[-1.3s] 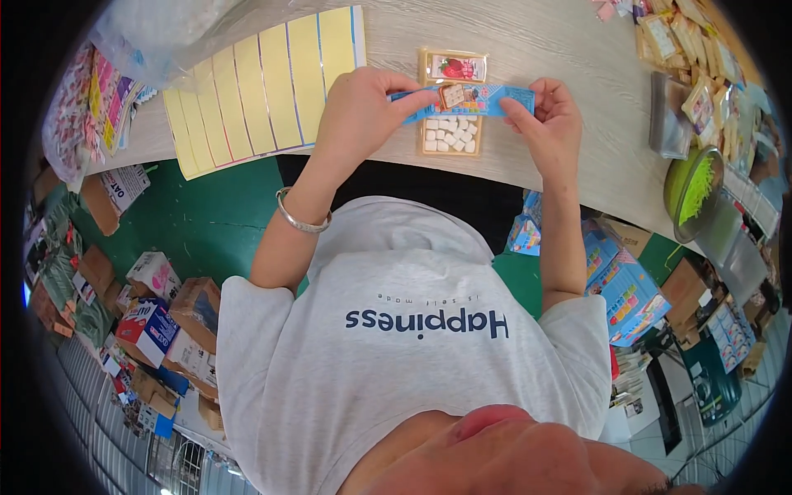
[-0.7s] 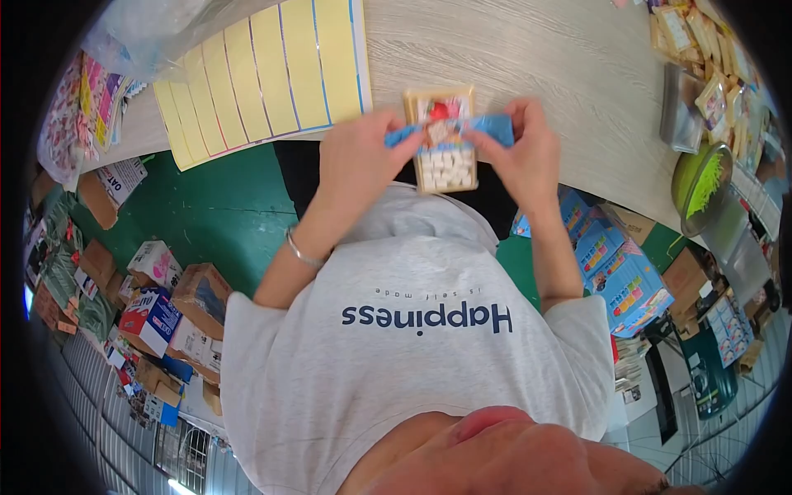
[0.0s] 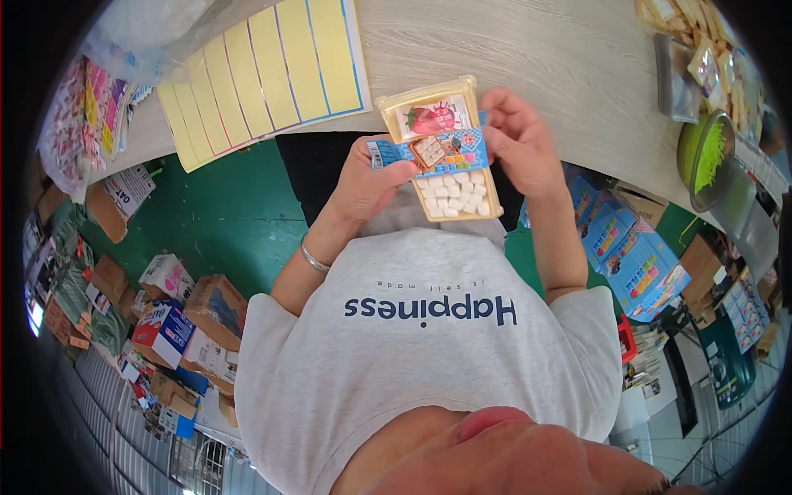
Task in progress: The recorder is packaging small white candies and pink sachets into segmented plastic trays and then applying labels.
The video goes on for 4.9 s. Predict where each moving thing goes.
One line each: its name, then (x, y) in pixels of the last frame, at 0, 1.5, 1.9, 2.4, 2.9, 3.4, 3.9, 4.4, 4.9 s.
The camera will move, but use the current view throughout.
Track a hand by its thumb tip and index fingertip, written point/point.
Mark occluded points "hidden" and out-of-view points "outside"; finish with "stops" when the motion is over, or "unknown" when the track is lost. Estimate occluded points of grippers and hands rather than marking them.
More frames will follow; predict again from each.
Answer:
blue printed label: (436, 152) (453, 186) hidden hidden hidden hidden hidden hidden hidden
wrapped tray filled with candies: (441, 151) (445, 172) (457, 90) hidden hidden hidden hidden hidden hidden
yellow segmented plastic tray: hidden hidden hidden hidden hidden hidden (421, 2) (392, 14) outside
yellow segmented plastic tray: hidden hidden hidden hidden hidden hidden (409, 1) (380, 15) (318, 2)
yellow segmented plastic tray: hidden hidden hidden hidden hidden hidden (413, 1) (384, 14) (318, 2)
left hand: (414, 160)/(420, 141) (420, 190)/(434, 183) (450, 107)/(463, 68) (489, 72)/(496, 26) (493, 137)/(500, 64) (485, 81)/(479, 21) outside (370, 3)/outside outside
right hand: (476, 128)/(476, 106) (469, 181)/(469, 177) (487, 115)/(505, 98) unknown

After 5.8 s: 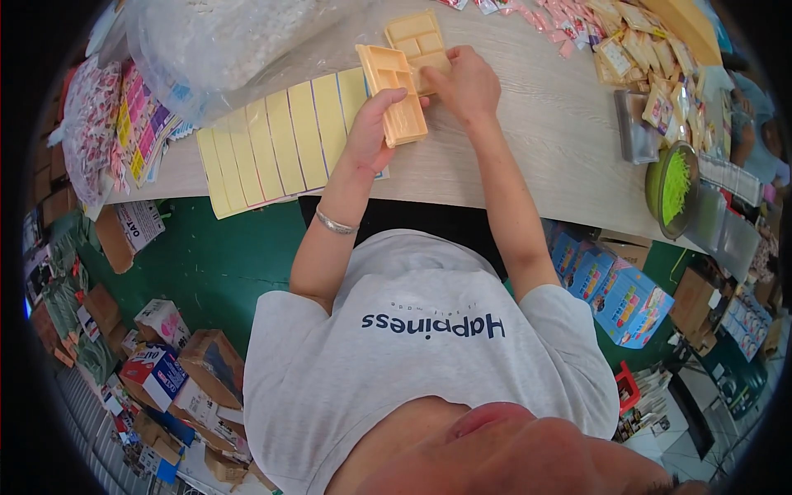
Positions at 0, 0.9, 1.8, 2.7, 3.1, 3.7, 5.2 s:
yellow segmented plastic tray: (418, 52) (438, 47) (460, 59) stops
yellow segmented plastic tray: (392, 95) (361, 111) (405, 110) (407, 114) (400, 99) (382, 73) (419, 61)
yellow segmented plastic tray: (392, 95) (359, 112) (409, 110) (410, 113) (457, 96) (518, 50) (520, 87)
left hand: (400, 91)/(415, 80) (330, 96)/(382, 76) (403, 118)/(373, 91) (402, 128)/(404, 126) (383, 112)/(396, 109) (353, 82)/(356, 83) (492, 104)/(505, 51)
right hand: (431, 68)/(453, 60) (433, 65)/(451, 47) (421, 124)/(418, 129) (417, 131)/(415, 134) (485, 110)/(477, 113) (473, 64)/(474, 35) outside

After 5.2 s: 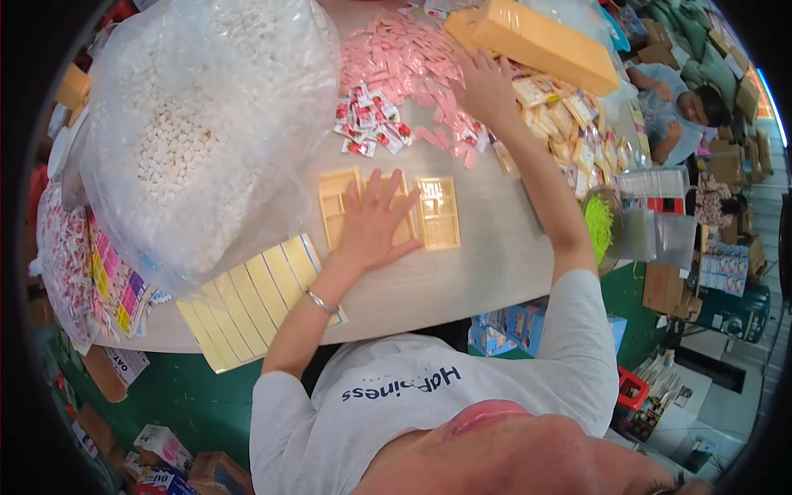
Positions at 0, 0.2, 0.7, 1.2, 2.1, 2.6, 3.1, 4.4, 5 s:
short stack of yellow trays: (463, 30) (463, 30) (473, 38) (472, 48) (481, 56) (488, 56) (433, 14) (378, 284) (351, 310)
long stack of yellow trays: (547, 45) (547, 45) (558, 47) (554, 52) (560, 54) (563, 52) (561, 53) (583, 142) (583, 142)
left hand: (418, 242)/(419, 191) (417, 206)/(408, 153) (467, 24)/(442, 17) (475, 23)/(463, 25) (485, 33)/(479, 32) (492, 36)/(484, 41) outside (357, 303)/(369, 243) (356, 298)/(351, 261)
right hand: (457, 80)/(464, 54) (471, 21)/(483, 1) (499, 24)/(525, 11) (499, 21)/(519, 15) (508, 19)/(523, 14) (514, 19)/(528, 15) (482, 40)/(506, 20) (422, 288)/(408, 259) (378, 309)/(378, 303)

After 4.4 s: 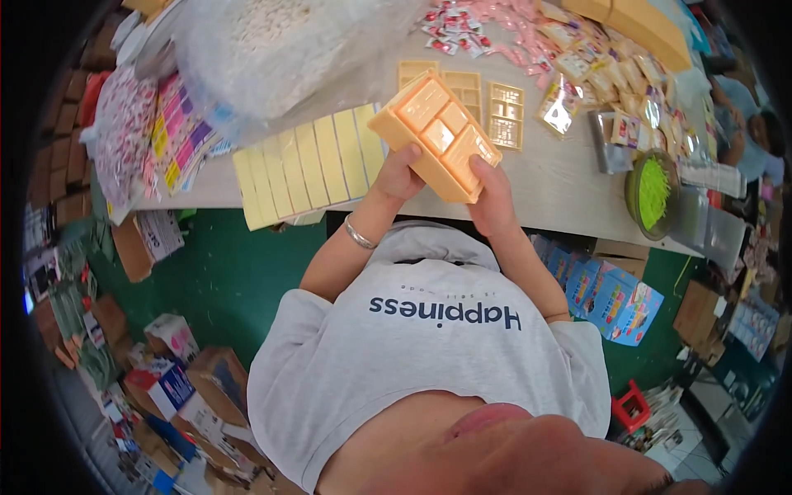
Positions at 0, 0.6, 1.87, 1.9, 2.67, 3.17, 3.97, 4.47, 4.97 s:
yellow segmented plastic tray: hidden hidden hidden hidden (481, 177) (480, 182) (545, 165) stops
short stack of yellow trays: (436, 136) (405, 151) (404, 171) (404, 172) (396, 180) (406, 184) (464, 147) (561, 27) hidden
left hand: (412, 145)/(434, 110) (412, 144)/(414, 120) (416, 164)/(410, 142) (417, 165)/(410, 143) (362, 175)/(395, 149) (390, 183)/(411, 153) (473, 133)/(466, 121) (484, 113)/(478, 75) (476, 148)/(474, 103)
right hand: (476, 153)/(468, 133) (430, 160)/(432, 156) (429, 173)/(427, 178) (428, 173)/(426, 178) (508, 163)/(483, 157) (496, 179)/(491, 160) (493, 189)/(528, 137) (563, 36)/(558, 23) outside

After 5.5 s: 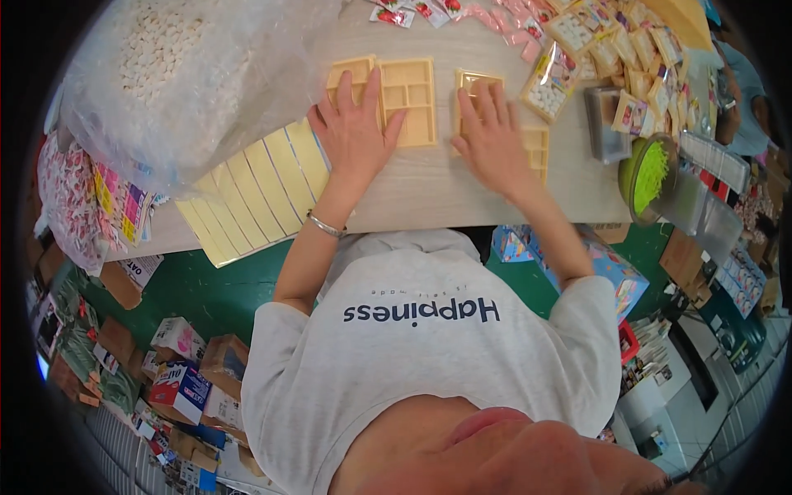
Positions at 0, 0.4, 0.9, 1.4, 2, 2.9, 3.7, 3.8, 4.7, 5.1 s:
yellow segmented plastic tray: (407, 103) (407, 103) (393, 126) (383, 133) stops
yellow segmented plastic tray: (353, 97) (344, 119) (322, 137) stops
yellow segmented plastic tray: (479, 109) (451, 129) stops
yellow segmented plastic tray: (532, 156) (530, 170) (502, 125) (473, 153) stops
left hand: (402, 114)/(379, 74) (398, 135)/(378, 93) (445, 164)/(444, 119) (298, 186)/(254, 160) (238, 175)/(203, 172) (227, 88)/(157, 95) (364, 198)/(343, 175) (362, 202)/(341, 180) (367, 198)/(335, 155) (358, 199)/(318, 159)
right hand: (455, 136)/(458, 91) (485, 150)/(511, 113) (479, 137)/(499, 108) (351, 151)/(350, 102) (448, 131)/(479, 85) (138, 13)/(139, 4) (338, 170)/(321, 165) (339, 173)/(316, 170) (365, 147)/(358, 139) (342, 163)/(332, 158)

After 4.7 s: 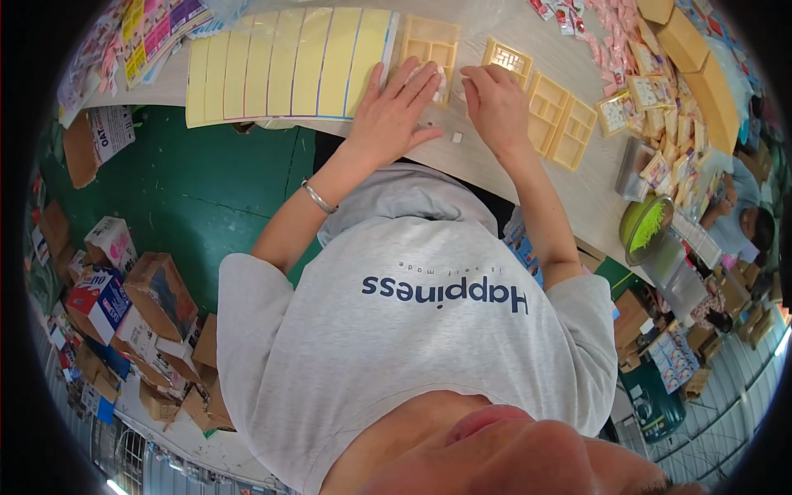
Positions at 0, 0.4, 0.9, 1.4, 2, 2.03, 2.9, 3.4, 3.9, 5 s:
left hand: (438, 131)/(437, 75) (428, 129)/(417, 70) (445, 137)/(439, 73) (444, 116)/(427, 55) (409, 76)/(404, 33) (417, 81)/(415, 40) (417, 114)/(419, 70) (472, 117)/(480, 91) (473, 106)/(480, 91) (486, 139)/(485, 79)
right hand: (463, 85)/(462, 75) (440, 85)/(436, 76) (480, 92)/(480, 81) (470, 124)/(469, 110) outside unknown

